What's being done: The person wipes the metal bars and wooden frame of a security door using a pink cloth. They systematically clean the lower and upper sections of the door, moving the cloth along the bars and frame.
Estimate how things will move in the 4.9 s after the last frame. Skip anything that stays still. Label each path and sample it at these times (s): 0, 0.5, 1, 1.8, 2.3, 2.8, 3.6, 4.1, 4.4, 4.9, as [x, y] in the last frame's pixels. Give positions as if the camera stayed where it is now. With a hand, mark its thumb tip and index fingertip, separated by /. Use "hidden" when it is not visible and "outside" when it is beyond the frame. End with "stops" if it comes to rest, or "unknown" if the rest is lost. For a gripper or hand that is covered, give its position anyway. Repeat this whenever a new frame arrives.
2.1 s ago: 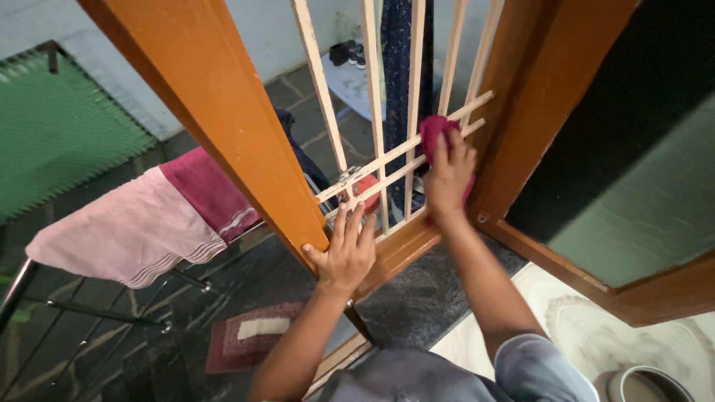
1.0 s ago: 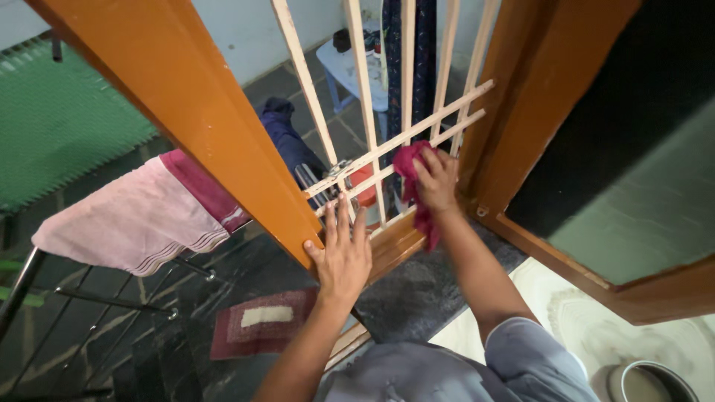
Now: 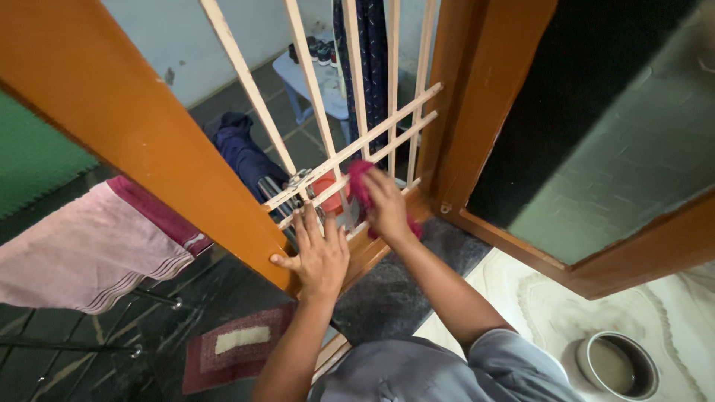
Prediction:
dark pink cloth: [362, 185] [386, 182] [366, 188] [340, 202] [388, 238] [316, 226] [373, 249] [367, 240] [349, 227] [360, 252]
left hand: [338, 224]/[324, 212] [339, 241]/[337, 240] [344, 238]/[338, 232] [344, 264]/[344, 262] [332, 253]/[330, 244] [342, 267]/[337, 264] [333, 260]/[334, 253] [335, 274]/[332, 268] [332, 250]/[329, 243] [330, 252]/[327, 245]
right hand: [378, 200]/[368, 176] [392, 166]/[397, 159] [369, 172]/[371, 159] [350, 188]/[352, 173] [364, 237]/[365, 220] [311, 215]/[317, 198] [341, 250]/[337, 238] [367, 218]/[369, 201] [343, 186]/[344, 178] [357, 228]/[357, 223]

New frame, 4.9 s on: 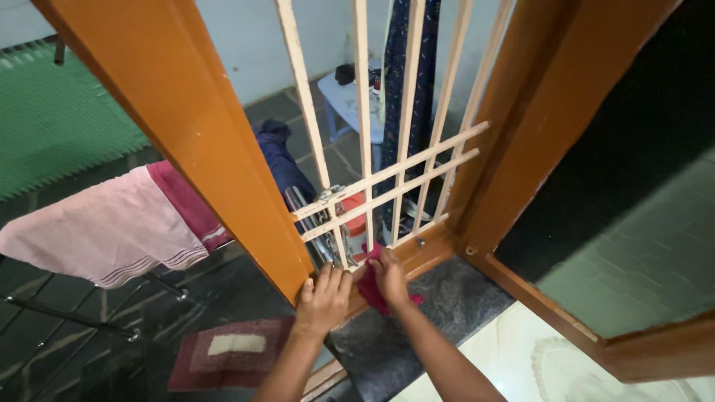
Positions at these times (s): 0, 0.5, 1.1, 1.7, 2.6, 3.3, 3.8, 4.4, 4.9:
dark pink cloth: [373, 285] [408, 270] [395, 279] [400, 281] [398, 277] [394, 286] [382, 301] [384, 293] [390, 318]
left hand: [344, 281]/[343, 273] [384, 286]/[383, 262] [375, 231]/[361, 220] [377, 236]/[370, 226] [371, 314]/[353, 285] [352, 331]/[338, 300] [339, 346]/[330, 316] [327, 359]/[325, 335] [312, 389]/[310, 367]
right hand: [373, 259]/[374, 254] [403, 207]/[402, 200] [392, 245]/[396, 241] [407, 252]/[401, 231] [392, 288]/[376, 269] [368, 307]/[351, 286] [338, 309]/[323, 280] [354, 297]/[355, 281] [341, 334]/[333, 313]

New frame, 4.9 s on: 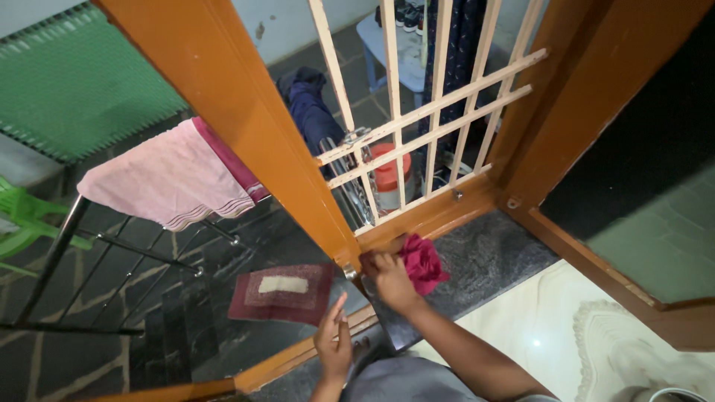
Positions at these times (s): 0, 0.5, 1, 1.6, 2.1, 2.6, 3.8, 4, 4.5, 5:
dark pink cloth: [420, 262] [392, 264] [355, 253] [352, 232] [394, 155] [461, 129] [494, 102] [490, 134] [486, 137] [471, 151]
left hand: [343, 317]/[342, 297] [356, 324]/[349, 304] [339, 325]/[329, 305] [338, 303]/[331, 285] [357, 179]/[365, 143] [373, 159]/[377, 120] [393, 157]/[367, 119] stops
right hand: [372, 274]/[365, 254] [377, 262]/[360, 247] [356, 235]/[332, 212] [361, 207]/[338, 183] [395, 156]/[380, 131] [456, 148]/[439, 116] [490, 105]/[510, 80] [502, 141]/[506, 113] [496, 117]/[525, 81] [492, 138]/[493, 113]

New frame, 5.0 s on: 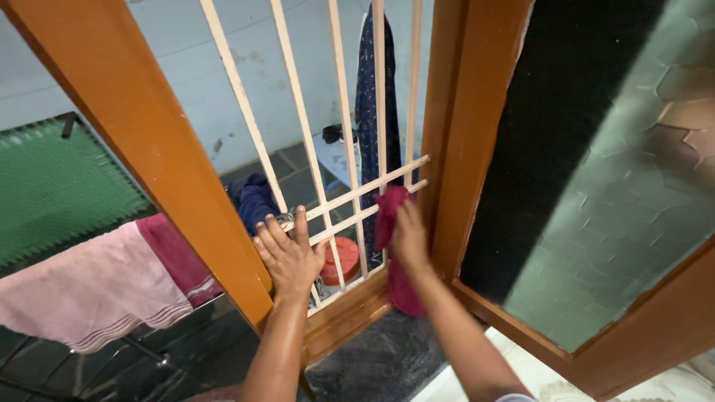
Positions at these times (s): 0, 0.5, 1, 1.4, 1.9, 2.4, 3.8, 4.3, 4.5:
dark pink cloth: [389, 229] [353, 234] [374, 160] [338, 184] [324, 88] [329, 147] [282, 40] [288, 118] [289, 128]
left hand: [325, 234]/[298, 207] [324, 237]/[297, 210] [322, 234]/[295, 206] [321, 235]/[292, 209] [320, 242]/[293, 213] [321, 252]/[288, 210] [233, 118]/[226, 112] [218, 112]/[213, 89] [218, 120]/[212, 99]
right hand: [403, 218]/[400, 199] [366, 240]/[356, 224] [375, 152]/[377, 133] [336, 149]/[338, 141] [314, 0]/outside [329, 101]/[331, 83] outside [284, 60]/[276, 51] [282, 73]/[276, 67]

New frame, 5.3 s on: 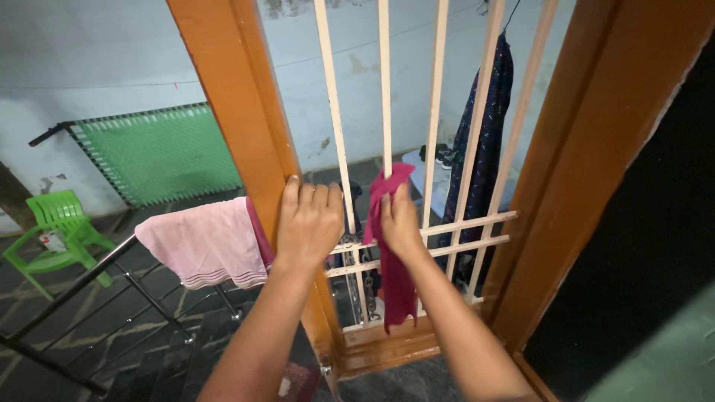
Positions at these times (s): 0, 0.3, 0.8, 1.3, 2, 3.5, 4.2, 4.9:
dark pink cloth: [388, 223] [388, 235] [393, 271] [417, 332] [364, 126] [345, 118] [353, 206] [350, 238]
left hand: [330, 196]/[330, 189] [333, 199]/[330, 192] [334, 202]/[331, 199] [401, 319]/[397, 308] [341, 155]/[333, 121] [314, 89]/[313, 71] [330, 187]/[330, 175] [341, 241]/[337, 222]
right hand: [387, 194]/[391, 175] [385, 210]/[389, 206] [402, 276]/[397, 263] [421, 322]/[423, 303] [400, 115]/[407, 88] [323, 76]/[336, 77] [336, 176]/[346, 176] [353, 232]/[361, 227]

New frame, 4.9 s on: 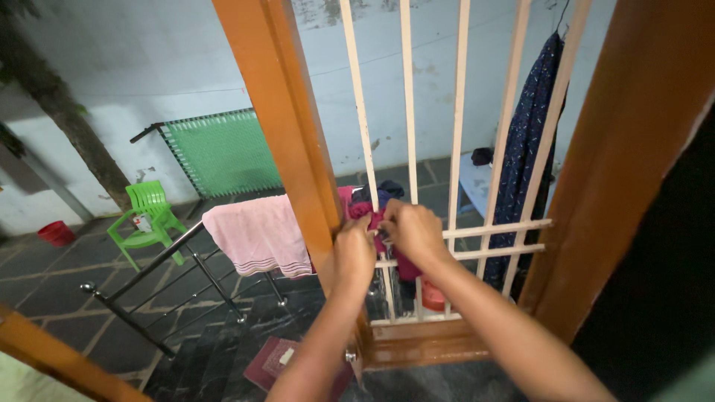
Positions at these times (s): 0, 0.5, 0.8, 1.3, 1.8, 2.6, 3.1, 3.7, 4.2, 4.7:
dark pink cloth: [380, 229] [403, 292] [457, 355] [536, 385] [548, 388] outside outside outside [445, 355] [419, 317]
metal chain: [380, 285] [380, 285] [380, 285] [394, 259] [407, 208] [524, 362] [503, 374] [493, 401] hidden hidden
left hand: [371, 231]/[369, 214] [415, 327]/[424, 301] [412, 309]/[416, 286] [381, 234]/[382, 224] [387, 198]/[400, 179] [517, 351]/[528, 343] [488, 366]/[491, 361] [510, 365]/[545, 366] [355, 317]/[409, 300] [413, 339]/[393, 301]
right hand: [382, 223]/[390, 219] [430, 322]/[437, 302] [468, 338]/[478, 325] [555, 368]/[566, 355] [569, 372]/[582, 361] outside outside outside [459, 336]/[465, 324] [431, 316]/[442, 299]

